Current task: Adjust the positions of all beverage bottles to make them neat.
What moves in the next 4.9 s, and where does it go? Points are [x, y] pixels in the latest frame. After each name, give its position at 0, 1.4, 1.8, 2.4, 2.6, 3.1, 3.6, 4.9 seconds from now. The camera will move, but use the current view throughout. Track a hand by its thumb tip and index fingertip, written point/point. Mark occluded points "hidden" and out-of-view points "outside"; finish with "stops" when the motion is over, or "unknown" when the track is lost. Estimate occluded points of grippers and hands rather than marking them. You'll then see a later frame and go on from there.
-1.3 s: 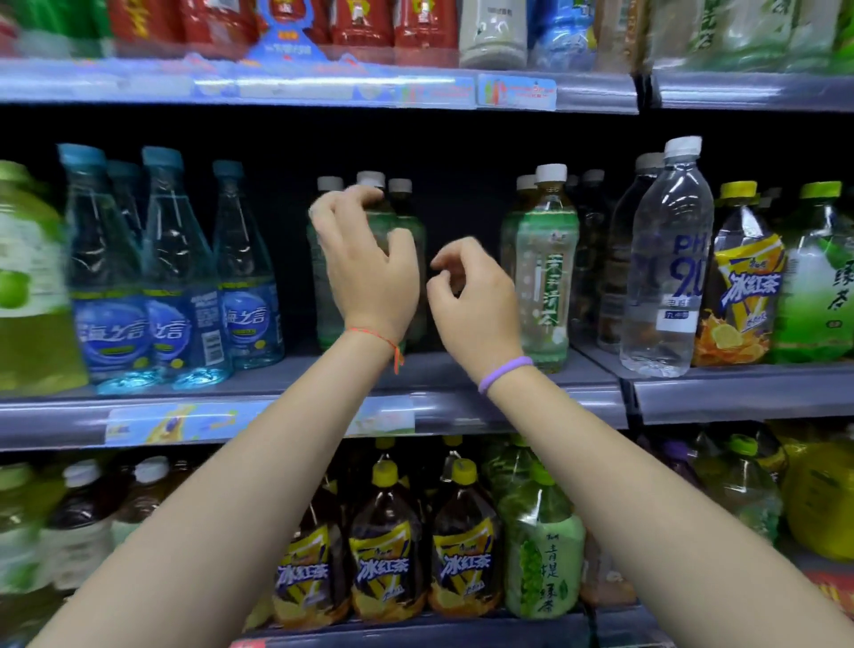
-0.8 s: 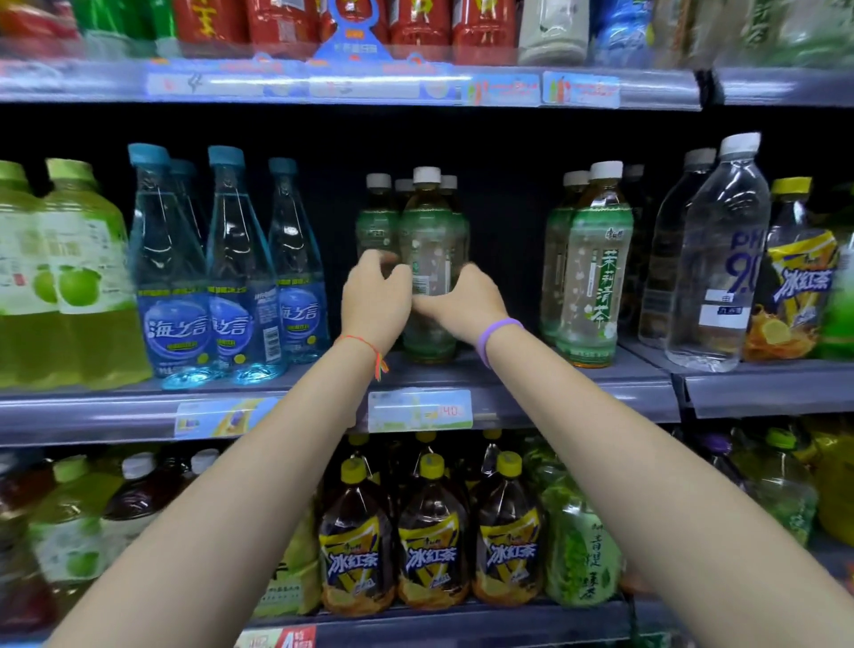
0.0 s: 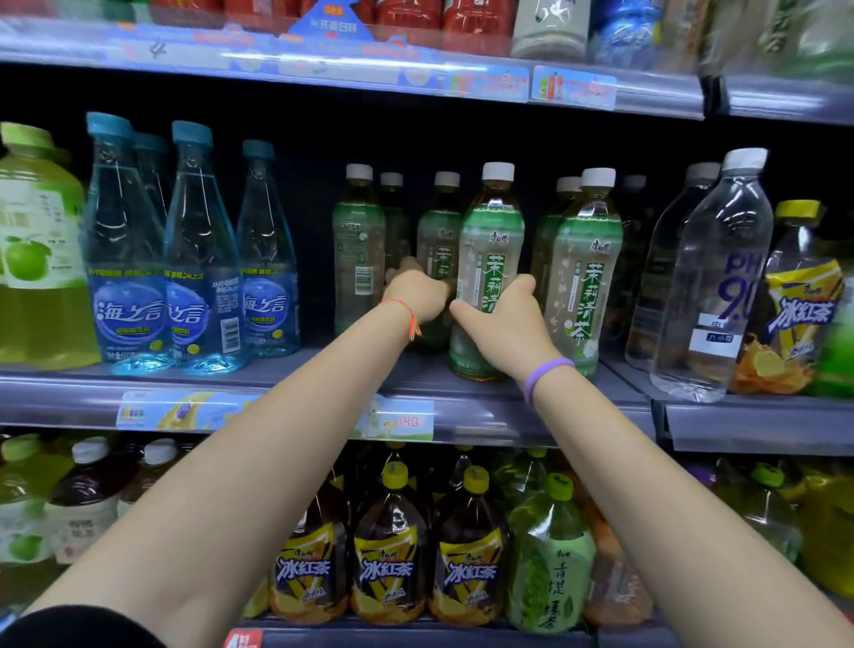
jasmine tea bottle with white cap: [487, 274] [509, 259] [499, 275] stops
jasmine tea bottle with white cap: [439, 257] [468, 258] stops
jasmine tea bottle with white cap: [358, 254] [358, 254] [359, 252] [378, 266] [396, 265] [415, 265] stops
left hand: [449, 284]/[413, 269] [401, 240]/[409, 243] [375, 277]/[353, 264] [389, 257]/[379, 260] [369, 241]/[390, 264] [405, 284]/[392, 285] [393, 289]/[390, 286] [390, 247]/[426, 271]
right hand: [454, 298]/[500, 294] [435, 281]/[464, 212] [366, 298]/[383, 277] [356, 315]/[392, 292] [367, 312]/[409, 282] [390, 317]/[445, 270] [390, 321]/[445, 276] [390, 324]/[452, 266]

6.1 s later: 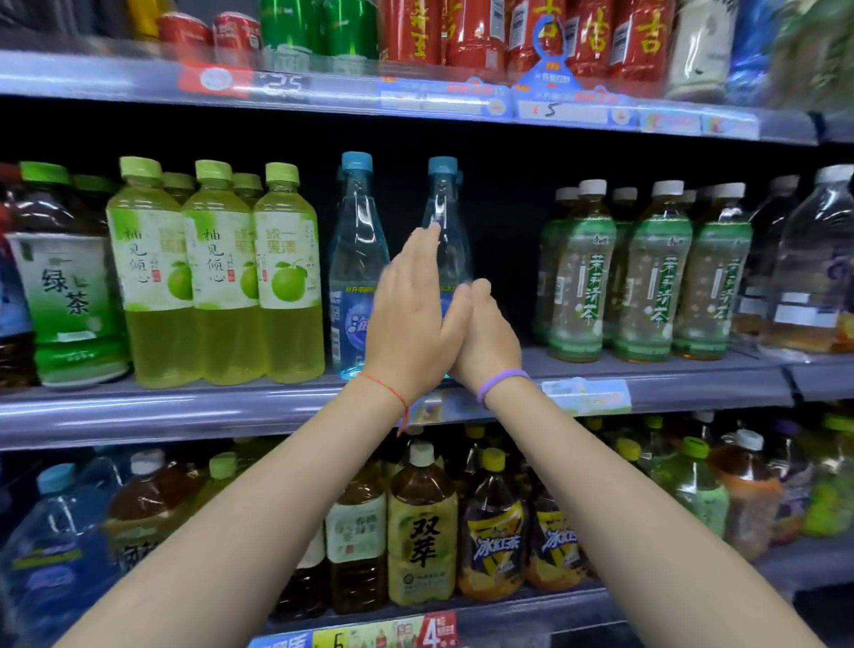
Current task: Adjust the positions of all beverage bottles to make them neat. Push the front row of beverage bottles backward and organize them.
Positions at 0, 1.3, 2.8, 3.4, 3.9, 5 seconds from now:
blue drink bottle: [358, 267] [358, 267] [427, 272] [431, 269] [427, 267] [410, 267]
blue drink bottle: [447, 265] [495, 268] stops
blue drink bottle: [356, 228] [356, 228] [356, 228] [389, 255] hidden hidden
left hand: [460, 285]/[432, 232] [480, 259]/[506, 279] [380, 283]/[333, 272] [387, 263]/[378, 278] [397, 264]/[419, 289] [395, 264]/[389, 274]
right hand: [449, 318]/[466, 310] [481, 313]/[501, 304] [401, 322]/[453, 294] [409, 322]/[456, 307] [411, 318]/[466, 265] [415, 277]/[427, 280]

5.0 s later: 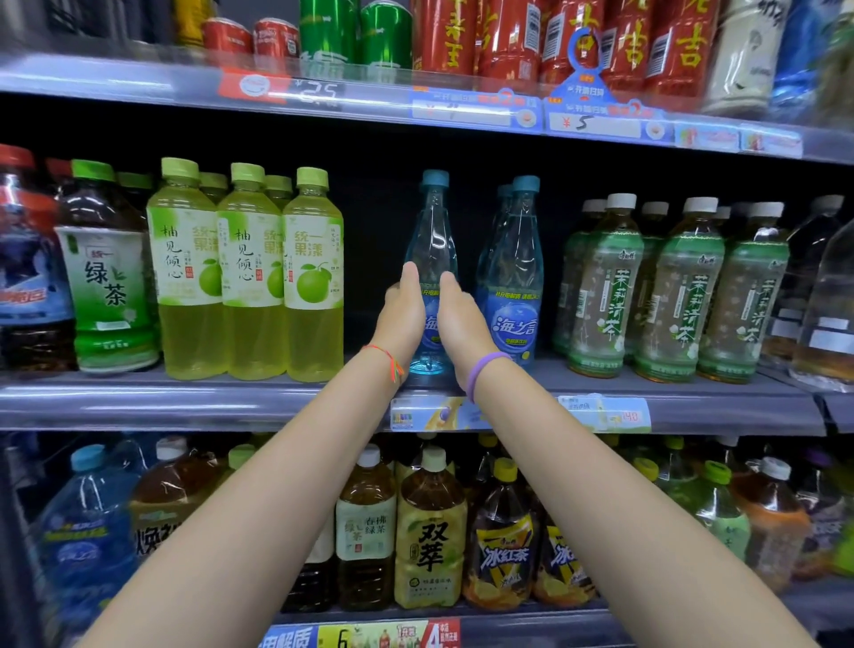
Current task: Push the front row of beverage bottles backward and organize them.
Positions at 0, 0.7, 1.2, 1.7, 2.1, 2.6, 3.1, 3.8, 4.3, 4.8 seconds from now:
yellow-green pomelo drink bottle: [252, 271] [254, 271] [283, 273] [357, 276] [356, 276] [358, 276] [354, 275] [360, 275] [361, 278] [372, 276]
yellow-green pomelo drink bottle: [314, 275] [317, 274] [343, 270] [312, 246] [312, 246] [312, 246] [312, 246] [315, 244] [326, 233] [343, 239]
yellow-green pomelo drink bottle: [280, 206] [280, 206] [280, 206] [288, 262] [291, 261] [293, 263] [298, 268] [269, 271] stops
left hand: [417, 270]/[410, 279] [283, 300]/[231, 244] [307, 311]/[241, 261] [352, 315]/[330, 291] [292, 309]/[273, 261] [303, 300]/[255, 261] [309, 304]/[254, 251] [337, 257]/[318, 263] [317, 235]/[365, 257] [337, 240]/[381, 258]
right hand: [436, 284]/[448, 287] [287, 314]/[333, 299] [328, 320]/[362, 315] [330, 297]/[369, 294] [332, 300]/[369, 291] [339, 335]/[371, 317] [332, 324]/[365, 290] [345, 264]/[356, 288] [378, 244]/[348, 266] [387, 248]/[361, 269]

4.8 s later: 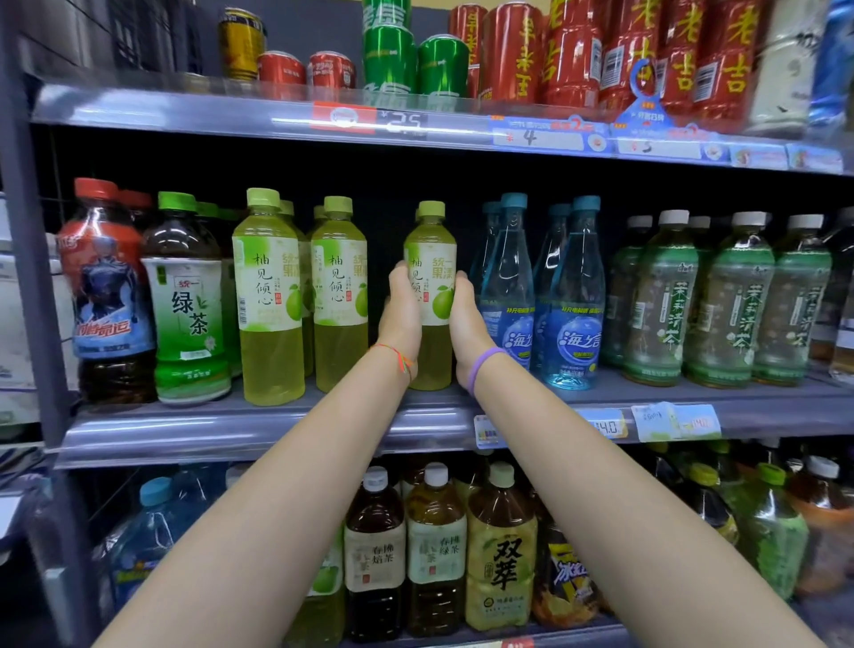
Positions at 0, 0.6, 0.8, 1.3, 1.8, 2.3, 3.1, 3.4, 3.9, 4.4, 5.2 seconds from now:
yellow-green pomelo drink bottle: [340, 294] [340, 294] [342, 291] [371, 290] [385, 292] stops
yellow-green pomelo drink bottle: [316, 261] [316, 261] [316, 261] [316, 261] [316, 261] [316, 261] [339, 279] [341, 277] [348, 277] [358, 274] [365, 249]
left hand: [409, 262]/[445, 278] [411, 292]/[418, 278] [355, 315]/[344, 267] [350, 301]/[324, 288] [340, 281]/[346, 294] [344, 281]/[343, 297] [342, 250]/[332, 294] [345, 245]/[324, 294] [336, 244]/[355, 284] [344, 258]/[369, 280] [349, 267]/[370, 281]
right hand: [455, 268]/[420, 289] [463, 292]/[461, 265] [407, 311]/[397, 279] [368, 334]/[385, 328] [358, 340]/[409, 311] [368, 340]/[401, 321] [386, 339]/[400, 357] [385, 342]/[399, 361] [386, 349]/[398, 357] [434, 337]/[458, 302] [426, 345]/[458, 297]

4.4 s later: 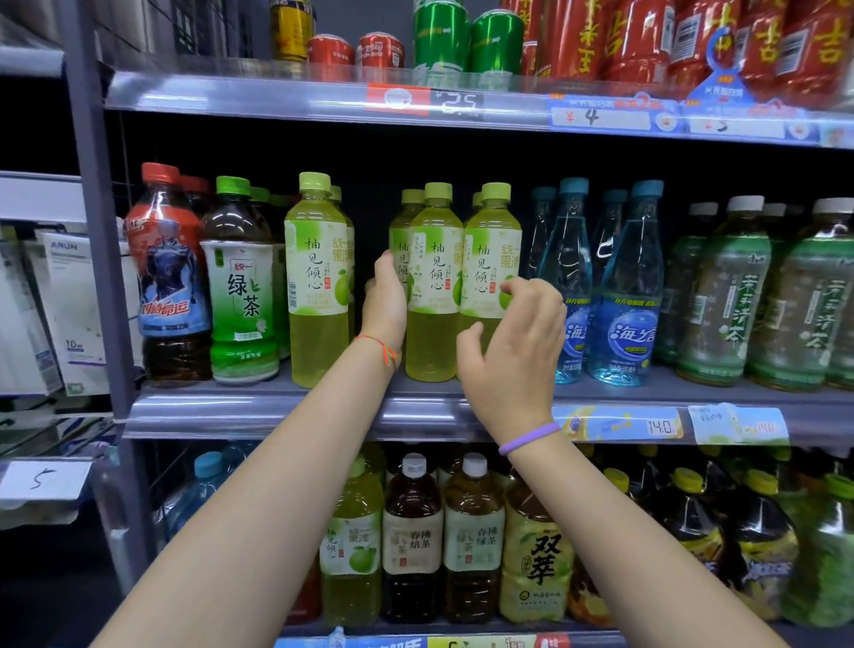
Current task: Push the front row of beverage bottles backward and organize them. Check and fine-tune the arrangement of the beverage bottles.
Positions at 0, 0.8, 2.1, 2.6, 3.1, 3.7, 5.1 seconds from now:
yellow-green pomelo drink bottle: [318, 281] [318, 281] [329, 280] stops
yellow-green pomelo drink bottle: [406, 261] [413, 235] [404, 277] [401, 256] hidden hidden [307, 227]
left hand: [391, 244]/[413, 267] [396, 254]/[415, 268] [354, 275]/[303, 237] [457, 289]/[403, 262] [455, 288]/[411, 261] [462, 287]/[421, 267] [295, 268]/[347, 287]
right hand: [482, 326]/[508, 291] [473, 334]/[507, 286] [523, 254]/[486, 277] [513, 267]/[472, 282] [505, 259]/[457, 273] [519, 270]/[477, 286] [364, 269]/[335, 284]

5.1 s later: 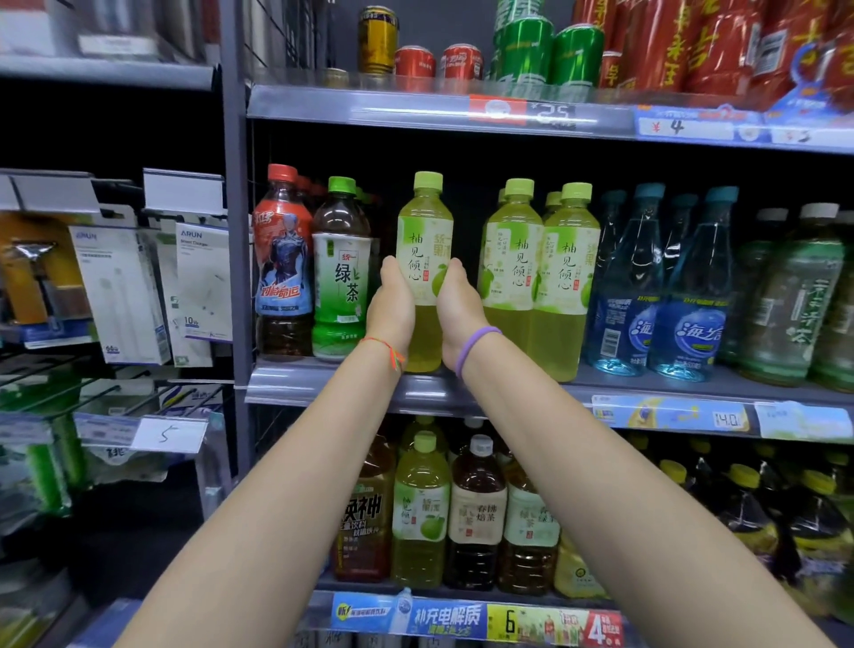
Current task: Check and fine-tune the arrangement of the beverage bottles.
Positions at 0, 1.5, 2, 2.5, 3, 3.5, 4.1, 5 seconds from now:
blue drink bottle: [631, 281] [631, 281] [631, 281] [631, 281] [631, 281] [631, 281] [626, 281] [610, 281]
blue drink bottle: [698, 285] [698, 285] [698, 285] [698, 285] [698, 285] [698, 285] [675, 284] [652, 283]
blue drink bottle: [673, 251] [673, 251] [673, 251] [673, 251] [673, 251] [673, 251] [651, 264] [631, 248]
yellow-green pomelo drink bottle: [424, 273] [422, 273] [421, 272] [414, 272] [393, 271] stops
yellow-green pomelo drink bottle: [566, 283] [539, 280] [525, 279] [521, 279] [500, 274] stops
yellow-green pomelo drink bottle: [548, 227] [516, 228] [509, 225] [504, 223] [485, 219] [498, 241] [514, 271] [514, 271]
yellow-green pomelo drink bottle: [511, 277] [485, 273] [473, 273] [467, 273] [446, 271] stops
left hand: [388, 260]/[433, 278] [498, 323]/[477, 256] [489, 317]/[474, 256] [496, 315]/[481, 258] [501, 319]/[485, 262] [632, 314]/[602, 262] [597, 252]/[608, 276] [593, 263]/[601, 276]
right hand: [450, 263]/[420, 275] [547, 264]/[508, 269] [537, 260]/[499, 268] [531, 263]/[498, 271] [520, 263]/[484, 270] [700, 264]/[702, 250] [710, 256]/[663, 277] [663, 279]/[663, 295]

